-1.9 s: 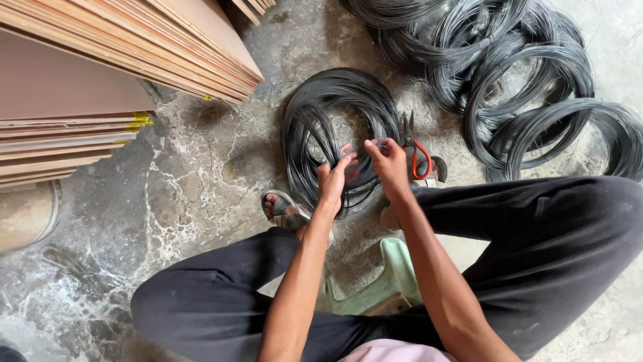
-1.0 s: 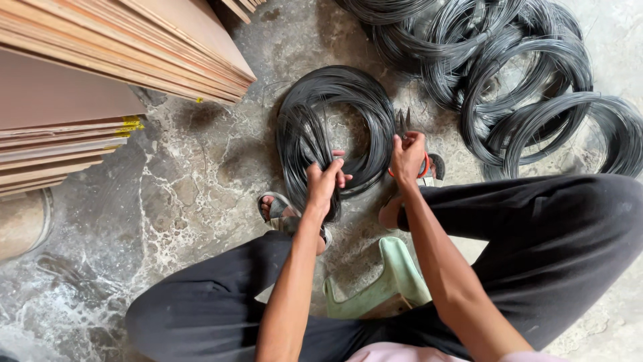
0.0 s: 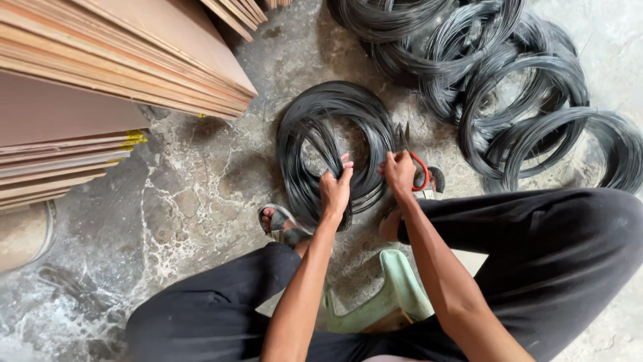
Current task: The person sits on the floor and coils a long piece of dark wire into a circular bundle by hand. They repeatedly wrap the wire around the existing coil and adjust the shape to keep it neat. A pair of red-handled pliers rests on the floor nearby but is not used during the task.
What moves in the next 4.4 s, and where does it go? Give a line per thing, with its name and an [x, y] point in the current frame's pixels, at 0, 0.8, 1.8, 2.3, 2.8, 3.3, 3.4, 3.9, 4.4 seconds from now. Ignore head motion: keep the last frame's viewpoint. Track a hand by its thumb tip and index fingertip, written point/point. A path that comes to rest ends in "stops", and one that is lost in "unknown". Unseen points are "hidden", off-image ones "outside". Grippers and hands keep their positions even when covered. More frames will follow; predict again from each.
small coil of dark wire: [316, 169] [275, 196] [268, 191] [296, 167] [313, 165] [311, 168] [309, 167] [294, 176] [295, 179]
left hand: [347, 166]/[346, 153] [283, 182]/[288, 178] [260, 190]/[261, 185] [325, 163]/[325, 161] [350, 157]/[350, 155] [351, 162]/[350, 158] [348, 160]/[348, 157] [311, 172]/[313, 178] [339, 172]/[333, 169]
right hand: [387, 153]/[388, 158] [280, 207]/[273, 193] [337, 172]/[363, 146] [388, 151]/[395, 145] [394, 153]/[399, 154] [394, 151]/[397, 153] [387, 151]/[387, 155] [318, 184]/[316, 166] [320, 190]/[328, 193]

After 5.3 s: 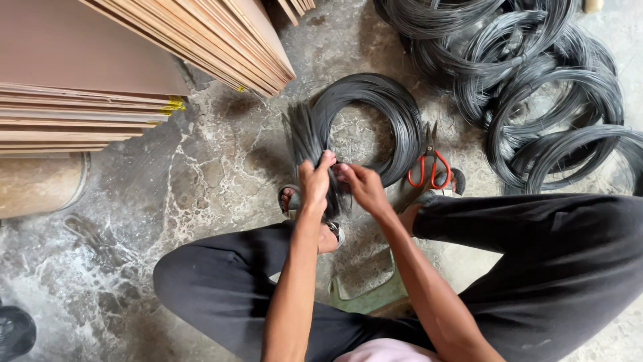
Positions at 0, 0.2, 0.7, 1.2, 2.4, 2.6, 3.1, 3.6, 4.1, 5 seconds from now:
small coil of dark wire: [313, 161] [313, 163] [316, 175] [323, 163] [322, 174] [319, 155] [312, 157] [328, 148] [308, 160] [311, 166]
left hand: [330, 150]/[332, 154] [329, 151]/[331, 160] [345, 153]/[347, 157] [348, 156]/[352, 149] [333, 168]/[340, 166] [331, 169]/[333, 164] [320, 164]/[326, 163] [355, 155]/[358, 150] [321, 173]/[320, 167] [313, 166]/[315, 163]
right hand: [337, 168]/[333, 168] [330, 177]/[327, 169] [324, 185]/[323, 166] [369, 146]/[358, 156] [323, 198]/[320, 200] [340, 165]/[378, 127] [392, 142]/[402, 141] [397, 139]/[402, 140] [382, 135]/[384, 135] [362, 152]/[394, 128]

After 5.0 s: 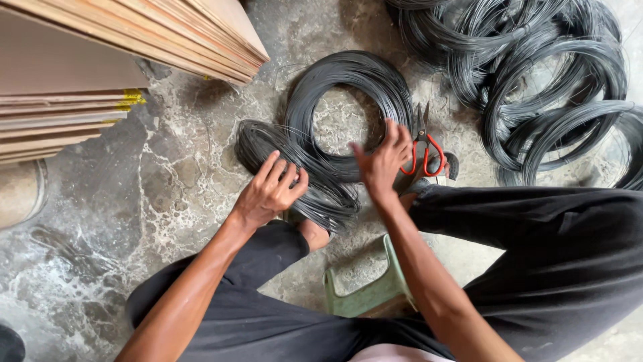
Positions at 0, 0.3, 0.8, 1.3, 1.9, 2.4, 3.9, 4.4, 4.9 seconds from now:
small coil of dark wire: [297, 176] [298, 165] [290, 174] [246, 188] [244, 189] [253, 188] [264, 197] [276, 197] [267, 188]
left hand: [300, 175]/[302, 171] [307, 175]/[309, 171] [291, 187]/[296, 186] [242, 202]/[250, 200] [237, 203]/[243, 203] [249, 201]/[255, 198] [259, 201]/[263, 197] [280, 201]/[281, 197] [271, 196]/[276, 195]
right hand: [353, 147]/[388, 121] [385, 126]/[397, 121] [394, 123]/[396, 123] [394, 132]/[392, 137] [376, 140]/[394, 142] [390, 134]/[397, 135] [369, 136]/[369, 136] [289, 222]/[288, 222] [367, 116]/[376, 116]

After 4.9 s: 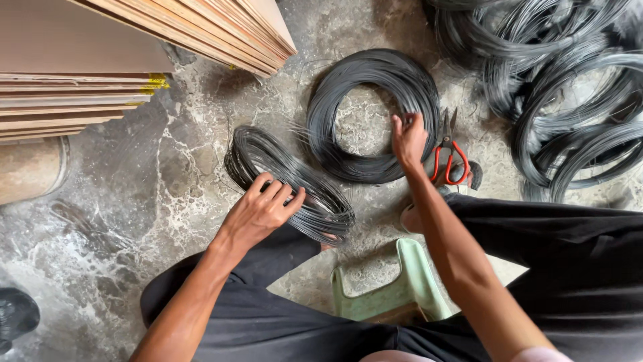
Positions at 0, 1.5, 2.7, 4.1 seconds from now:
small coil of dark wire: [289, 186] [291, 171] stops
left hand: [294, 194]/[298, 194] [288, 188]/[296, 187] [293, 176]/[308, 158] [289, 186]/[305, 180]
right hand: [393, 117]/[402, 118] [395, 96]/[401, 93] [339, 183]/[332, 184] [364, 89]/[354, 84]

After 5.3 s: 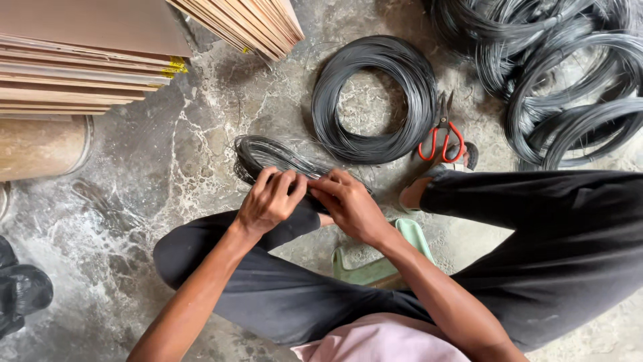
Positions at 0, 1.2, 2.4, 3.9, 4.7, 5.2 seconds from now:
small coil of dark wire: [299, 178] [297, 197] [274, 215] [299, 194] [285, 193] [280, 218]
left hand: [300, 177]/[301, 178] [301, 201]/[290, 198] [266, 220]/[252, 215] [300, 193]/[290, 188] [275, 207]/[295, 201] [254, 229]/[289, 219]
right hand: [314, 193]/[307, 187] [324, 258]/[312, 224] [393, 143]/[389, 156] [391, 130]/[426, 110] [407, 135]/[422, 144] [392, 150]/[391, 156]

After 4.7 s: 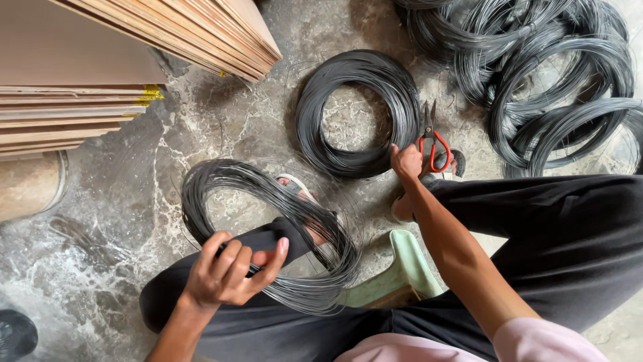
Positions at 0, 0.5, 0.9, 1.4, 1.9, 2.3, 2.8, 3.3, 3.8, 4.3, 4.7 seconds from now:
small coil of dark wire: [271, 236] [267, 271] [274, 272] [288, 209] [289, 214] [292, 214] [293, 201] [298, 214] [287, 198] [295, 230] [293, 208]
left hand: [262, 253]/[283, 244] [240, 286]/[277, 272] [256, 272]/[284, 259] [291, 201]/[290, 184] [286, 206]/[283, 204] [294, 210]/[299, 207] [294, 196]/[299, 192] [295, 209]/[304, 206] [296, 194]/[291, 191] [285, 227]/[285, 220] [295, 203]/[305, 194]
right hand: [393, 144]/[408, 152] [378, 161]/[378, 167] [404, 145]/[403, 148] [344, 230]/[334, 227] [375, 132]/[420, 98] [358, 131]/[348, 132] [315, 223]/[302, 219] [378, 124]/[377, 119] [326, 221]/[314, 218] [373, 135]/[405, 117] [357, 160]/[346, 160]

